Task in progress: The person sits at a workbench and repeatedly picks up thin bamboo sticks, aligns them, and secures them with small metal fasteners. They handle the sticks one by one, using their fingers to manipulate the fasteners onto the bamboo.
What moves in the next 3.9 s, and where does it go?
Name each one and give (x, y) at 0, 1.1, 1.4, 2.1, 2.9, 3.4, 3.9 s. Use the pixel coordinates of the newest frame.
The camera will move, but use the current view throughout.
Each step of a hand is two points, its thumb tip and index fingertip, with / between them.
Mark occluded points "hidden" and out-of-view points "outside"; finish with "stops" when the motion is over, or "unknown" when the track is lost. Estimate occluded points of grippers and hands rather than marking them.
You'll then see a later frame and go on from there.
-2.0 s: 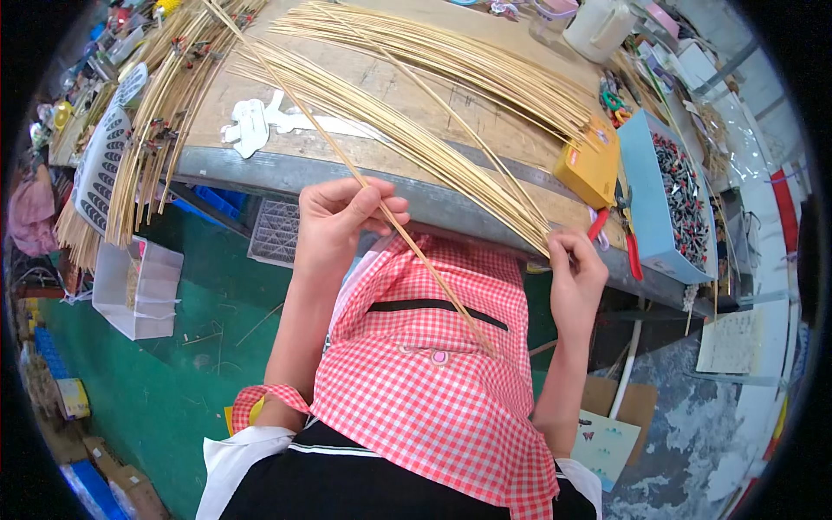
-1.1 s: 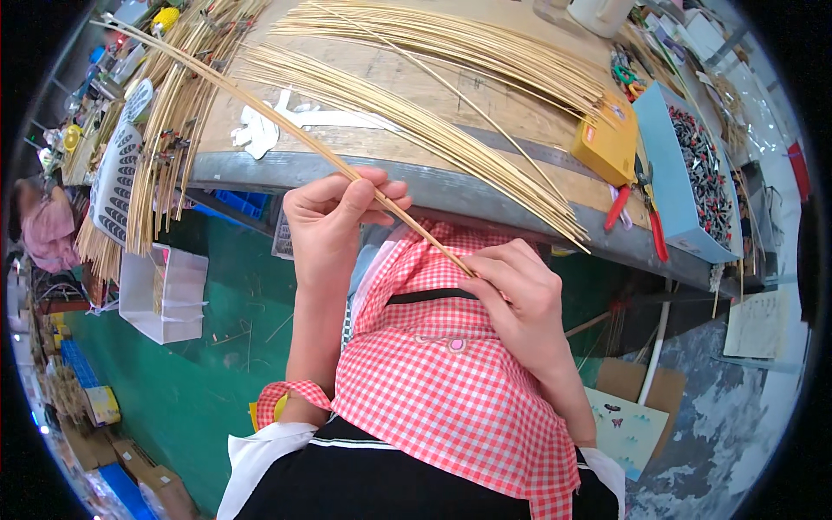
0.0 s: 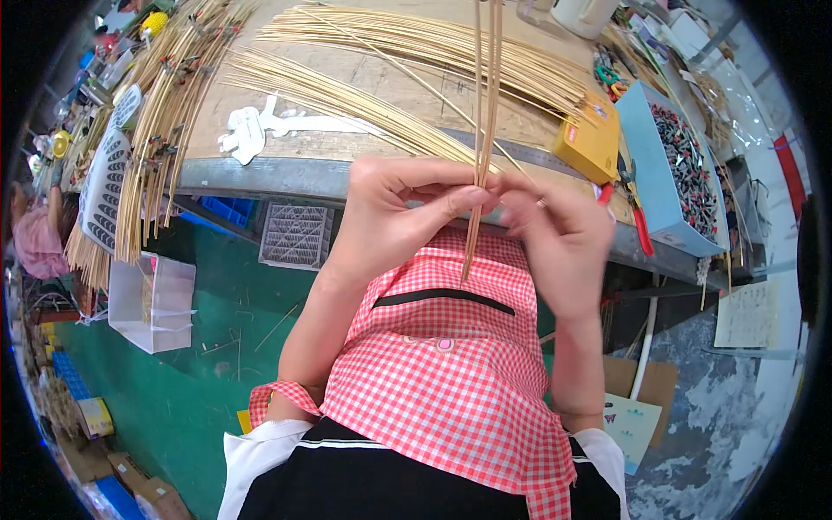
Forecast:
bunch of thin bamboo sticks: (486, 117) (546, 79) (556, 85) (592, 100) (625, 124) (643, 149) (639, 145)
left hand: (476, 195)/(485, 178) (483, 169)/(491, 158) (489, 170)/(495, 158) (502, 183)/(504, 167) (507, 185)/(510, 171) (517, 217)/(523, 196) (515, 212)/(512, 203)
right hand: (504, 200)/(506, 186) (533, 93)/(532, 71) (548, 97)/(545, 78) (568, 115)/(566, 99) (596, 129)/(594, 116) (626, 155)/(618, 146) (611, 154)/(608, 145)

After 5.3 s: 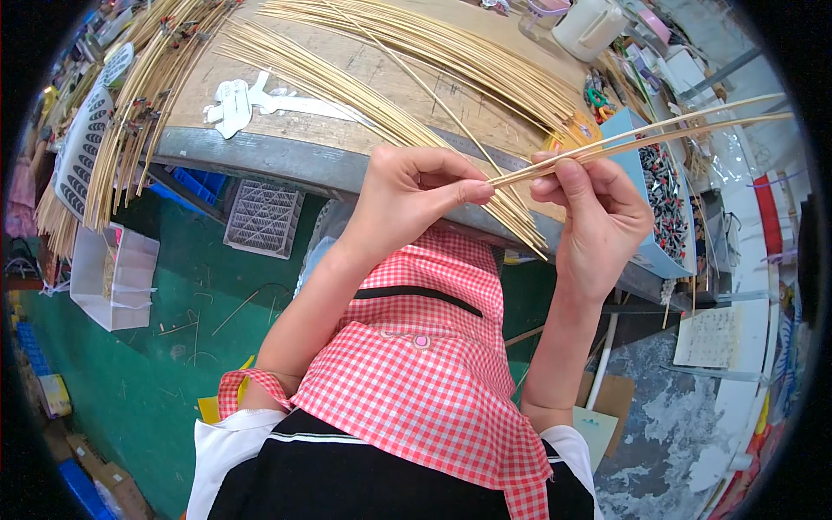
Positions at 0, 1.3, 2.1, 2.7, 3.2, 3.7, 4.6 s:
bunch of thin bamboo sticks: (611, 144) (568, 76) (523, 79) (535, 98) (511, 103) (502, 99) (519, 115)
left hand: (483, 193)/(483, 183) (480, 146)/(485, 134) (404, 179)/(413, 187) (409, 194)/(417, 201) (404, 194)/(411, 198) (400, 191)/(407, 197) (410, 202)/(419, 204)
right hand: (566, 161)/(563, 152) (533, 91)/(536, 101) (655, 177)/(650, 173) (657, 214)/(658, 215) (686, 216)/(679, 216) (683, 181)/(687, 182) (618, 200)/(613, 187)

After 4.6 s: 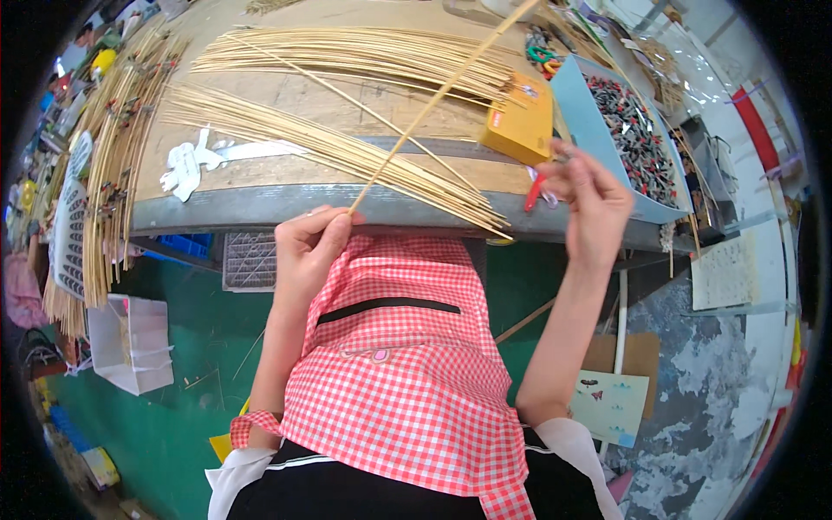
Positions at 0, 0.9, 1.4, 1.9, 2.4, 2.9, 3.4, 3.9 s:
bunch of thin bamboo sticks: (435, 99) (493, 107) (498, 126) (509, 144) (525, 182) (510, 238) (476, 244) (453, 252)
small metal clip: hidden (444, 217) (423, 224) (424, 226) (421, 251) (342, 278) hidden hidden
left hand: (347, 220)/(359, 218) (375, 229)/(384, 230) (379, 233)/(388, 230) (386, 238)/(393, 235) (386, 257)/(392, 254) (360, 254)/(370, 217) (396, 270)/(404, 248) (383, 277)/(385, 261)
right hand: (571, 156)/(563, 143) (428, 224)/(414, 217) (425, 231)/(411, 217) (423, 236)/(415, 225) (494, 210)/(487, 185) (420, 246)/(412, 237) (423, 269)/(418, 241) (477, 245)/(467, 234)

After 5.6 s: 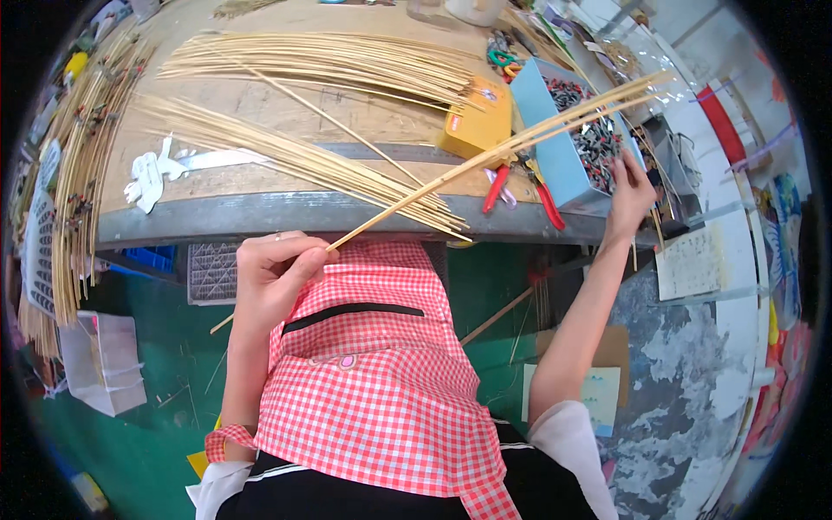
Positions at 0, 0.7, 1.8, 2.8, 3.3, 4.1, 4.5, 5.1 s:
bunch of thin bamboo sticks: (442, 179) (379, 227) (406, 253) (385, 262) (385, 272) (386, 253) (378, 242) (351, 239)
small metal clip: hidden hidden hidden (204, 315) (212, 336) (213, 318) (210, 322) (201, 331)
small metal clip: (618, 147) (377, 248) (373, 287) hidden hidden hidden hidden hidden
left hand: (324, 250)/(333, 252) (340, 251)/(341, 242) (333, 248)/(347, 235) (340, 279)/(345, 264) (344, 289)/(350, 276) (328, 278)/(333, 279) (326, 266)/(331, 268) (326, 253)/(332, 257)
right hand: (620, 158)/(624, 147) (377, 258)/(367, 242) (414, 248)/(405, 240) (426, 265)/(422, 240) (434, 257)/(428, 248) (582, 144)/(579, 134) (605, 166)/(609, 161) (518, 175)/(516, 157)

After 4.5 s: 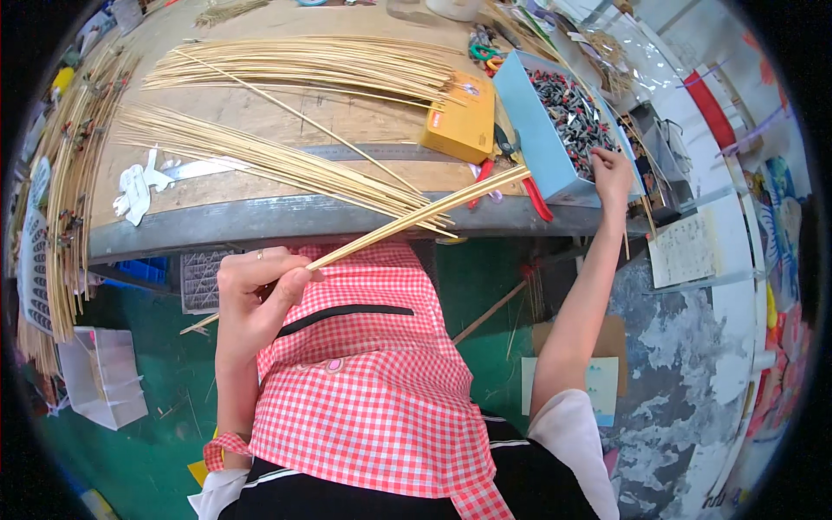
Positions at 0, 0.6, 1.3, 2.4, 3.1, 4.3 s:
bunch of thin bamboo sticks: (361, 243) (335, 241) (326, 243) (323, 256) (322, 259) (379, 215)
small metal clip: (200, 330) (193, 339) (191, 341) (174, 338) (170, 333) (279, 245)
small metal clip: hidden (509, 164) (333, 270) (347, 259) (345, 259) (618, 232)
left hand: (311, 269)/(317, 271) (311, 257)/(318, 260) (312, 255)/(316, 254) (316, 264)/(314, 257) (319, 266)/(316, 259) (177, 246)/(180, 236)
right hand: (592, 156)/(596, 151) (500, 168)/(497, 150) (340, 274)/(326, 246) (348, 266)/(335, 242) (345, 265)/(330, 239) (642, 225)/(632, 212)

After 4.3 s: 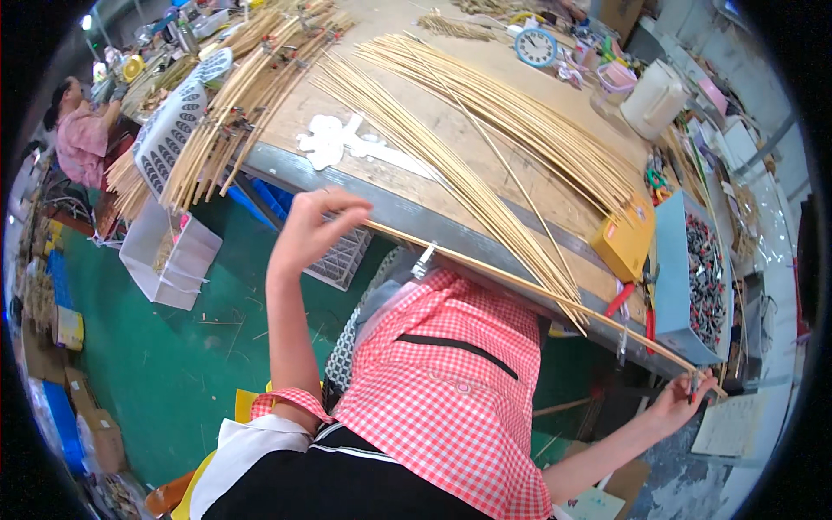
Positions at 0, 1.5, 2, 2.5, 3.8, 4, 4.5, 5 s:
pair of thin bamboo sticks: (491, 146) (491, 146) (491, 146) (491, 146) (440, 135) (387, 144) (392, 155) (383, 158)
right hand: (713, 385)/(710, 370) (688, 339)/(677, 325) (685, 332)/(671, 319) (579, 217)/(587, 204) (529, 299)/(527, 298) (492, 331)/(491, 327) (516, 322)/(513, 318) (515, 325)/(514, 319)

